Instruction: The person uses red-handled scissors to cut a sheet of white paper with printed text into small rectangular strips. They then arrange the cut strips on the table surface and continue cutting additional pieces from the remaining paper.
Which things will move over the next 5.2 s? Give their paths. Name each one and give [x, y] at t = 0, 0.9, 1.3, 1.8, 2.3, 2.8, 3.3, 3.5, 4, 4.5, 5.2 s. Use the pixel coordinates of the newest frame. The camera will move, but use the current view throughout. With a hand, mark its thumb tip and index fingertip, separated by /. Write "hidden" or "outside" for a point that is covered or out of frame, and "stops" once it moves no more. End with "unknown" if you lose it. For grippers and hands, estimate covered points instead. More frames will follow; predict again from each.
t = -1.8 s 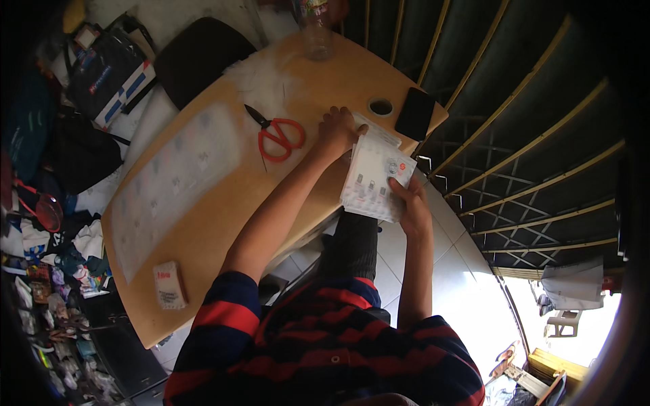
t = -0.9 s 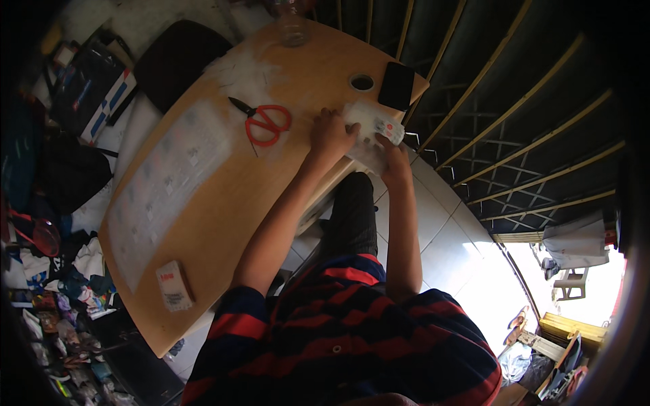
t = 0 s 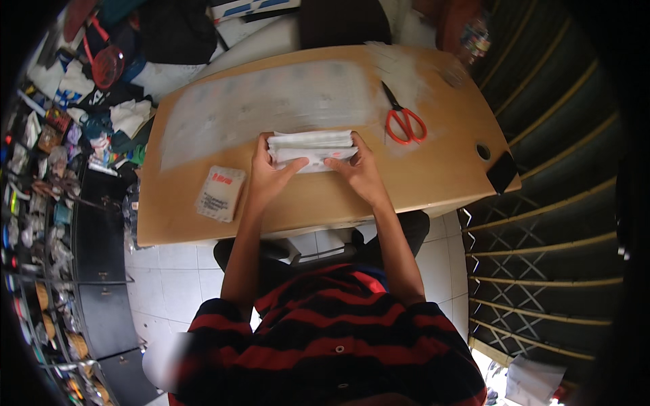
stack of cut sheets with round red logo: [312, 150] [299, 162] [299, 164] [299, 166] [296, 163] [298, 169] [298, 163] [291, 166] [294, 162] [294, 166] [297, 192]
left hand: [307, 161]/[287, 137] [298, 171]/[283, 152] [299, 181]/[286, 161] [292, 177]/[282, 164] [294, 173]/[279, 157] [288, 166]/[280, 156] [293, 173]/[283, 142] [292, 173]/[284, 157] [292, 173]/[280, 157] [297, 174]/[285, 160] [289, 200]/[298, 169]
right hand: [328, 160]/[333, 143] [311, 165]/[317, 145] [307, 172]/[312, 151] [306, 177]/[310, 155] [303, 166]/[312, 145] [306, 171]/[311, 154] [313, 165]/[308, 145] [297, 160]/[293, 133] [297, 169]/[307, 149] [299, 171]/[304, 151] [310, 185]/[308, 173]

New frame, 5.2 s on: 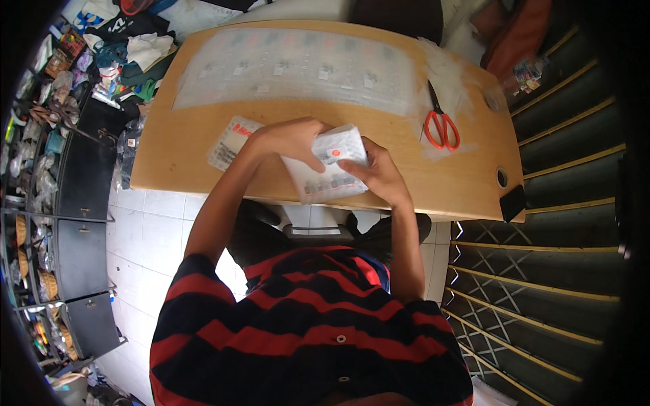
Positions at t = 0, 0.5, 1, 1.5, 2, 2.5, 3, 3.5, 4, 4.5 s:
stack of cut sheets with round red logo: [328, 164] [356, 144] [343, 145] [339, 150] stops
stack of cut sheets with red and black text: [233, 142] [233, 142] [233, 142] [247, 144] [270, 182] [258, 189] [243, 138] [247, 141] [250, 146] [256, 146]
left hand: [317, 171]/[332, 141] [343, 145]/[319, 117] [339, 147]/[297, 114] [262, 167]/[242, 111] [280, 207]/[263, 152] [244, 189]/[220, 145] [251, 148]/[237, 131] [249, 151]/[236, 134] [246, 151]/[238, 136] [253, 145]/[242, 140]
right hand: [344, 162]/[343, 148] [360, 149]/[372, 143] [361, 145]/[386, 133] [276, 210]/[278, 200] [287, 205]/[276, 203] [271, 199]/[271, 186] [258, 146]/[260, 131] [259, 148]/[262, 133] [260, 151]/[265, 139] [268, 204]/[277, 171]

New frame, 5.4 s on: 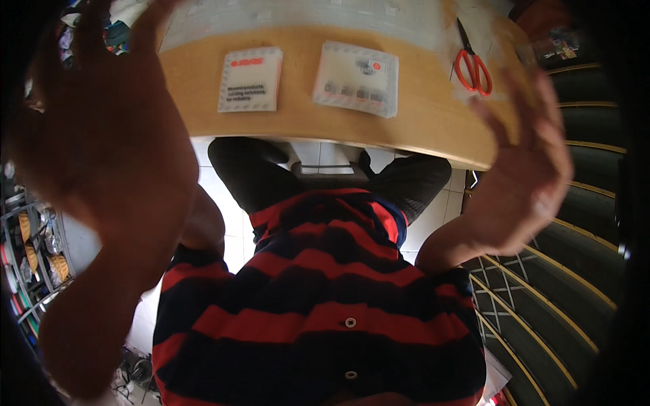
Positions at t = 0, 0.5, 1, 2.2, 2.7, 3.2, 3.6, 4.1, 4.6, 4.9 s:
red-handled scissors: [469, 54] [469, 54] [469, 54] [407, 7] [395, 15] [381, 12] [371, 10] stops

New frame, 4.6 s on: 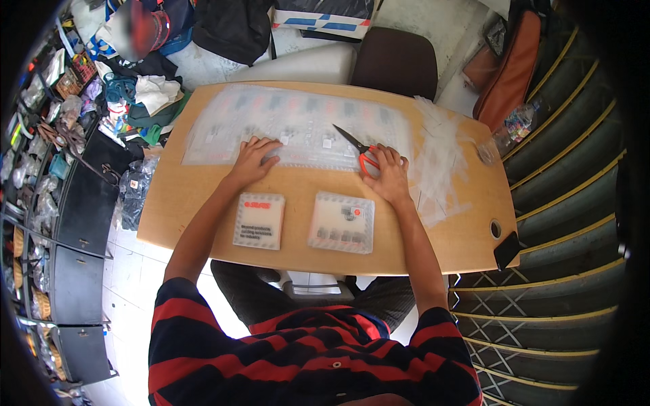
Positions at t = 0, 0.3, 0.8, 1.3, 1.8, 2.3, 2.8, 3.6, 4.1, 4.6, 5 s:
left hand: [276, 160]/[280, 146] [276, 158]/[278, 141] [272, 152]/[274, 138] [280, 154]/[273, 133] [273, 146]/[266, 130] [220, 139]/[203, 133] [212, 119]/[194, 118] [207, 116]/[194, 108] [180, 119]/[178, 116] [189, 144]/[179, 139] [284, 228]/[239, 196]
right hand: [363, 175]/[375, 150] [362, 174]/[374, 151] [363, 173]/[372, 153] [362, 169]/[372, 150] [365, 167]/[377, 148] [367, 167]/[378, 150] [363, 167]/[376, 151] [365, 167]/[377, 151] [366, 162]/[379, 148] [370, 171]/[380, 154] [367, 234]/[385, 216]

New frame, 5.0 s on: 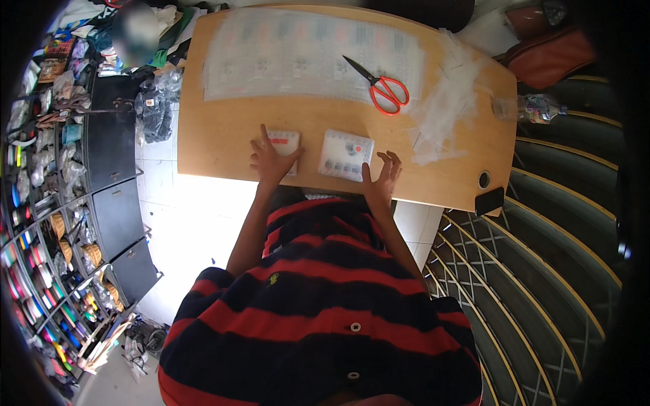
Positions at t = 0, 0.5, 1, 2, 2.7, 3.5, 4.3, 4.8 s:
stack of cut sheets with round red logo: [346, 155] [345, 154] [311, 140] [293, 138] stops
stack of cut sheets with red and black text: [281, 151] [276, 151] [229, 145] [217, 143] stops
white paper sheet with printed text: hidden hidden hidden hidden hidden hidden [270, 67] [317, 92]
left hand: [299, 151]/[259, 126] [298, 156]/[266, 126] [251, 149]/[220, 125] [208, 82]/[202, 84] [211, 66]/[211, 71] [201, 65]/[197, 66] [188, 70]/[191, 67] [242, 70]/[233, 57]
right hand: [364, 165]/[382, 152] [353, 151]/[371, 151] [321, 138]/[333, 134] [328, 139]/[329, 138] [326, 137]/[326, 136] [328, 136]/[330, 135] [375, 96]/[384, 83] [378, 97]/[386, 85]

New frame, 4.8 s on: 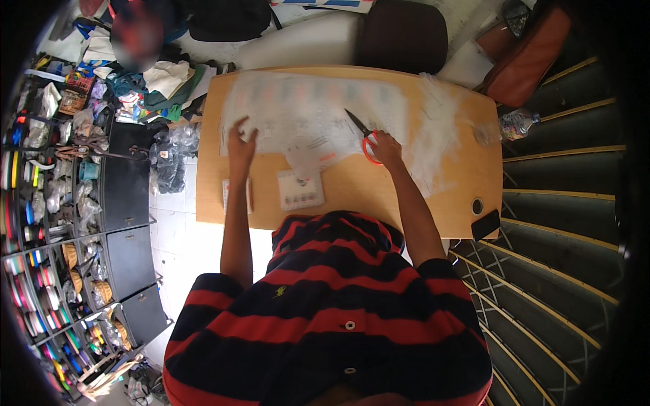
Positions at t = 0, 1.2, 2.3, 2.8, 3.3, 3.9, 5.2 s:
red-handled scissors: [368, 134] [428, 135] [383, 226] [371, 221] [370, 223] [375, 226] [381, 223]
white paper sheet with printed text: [320, 147] [360, 156] [332, 128] [341, 156] [341, 156] [353, 161] [364, 179]
left hand: [257, 129]/[248, 117] [338, 157]/[341, 139] [312, 114]/[305, 113] [326, 140]/[317, 139] [329, 139]/[321, 140] [340, 145]/[332, 146] [359, 164]/[335, 164]
right hand: [373, 147]/[380, 135] [398, 155]/[397, 147] [385, 266]/[380, 236] [358, 268]/[372, 232] [362, 274]/[373, 237] [360, 259]/[376, 246] [369, 251]/[374, 241]

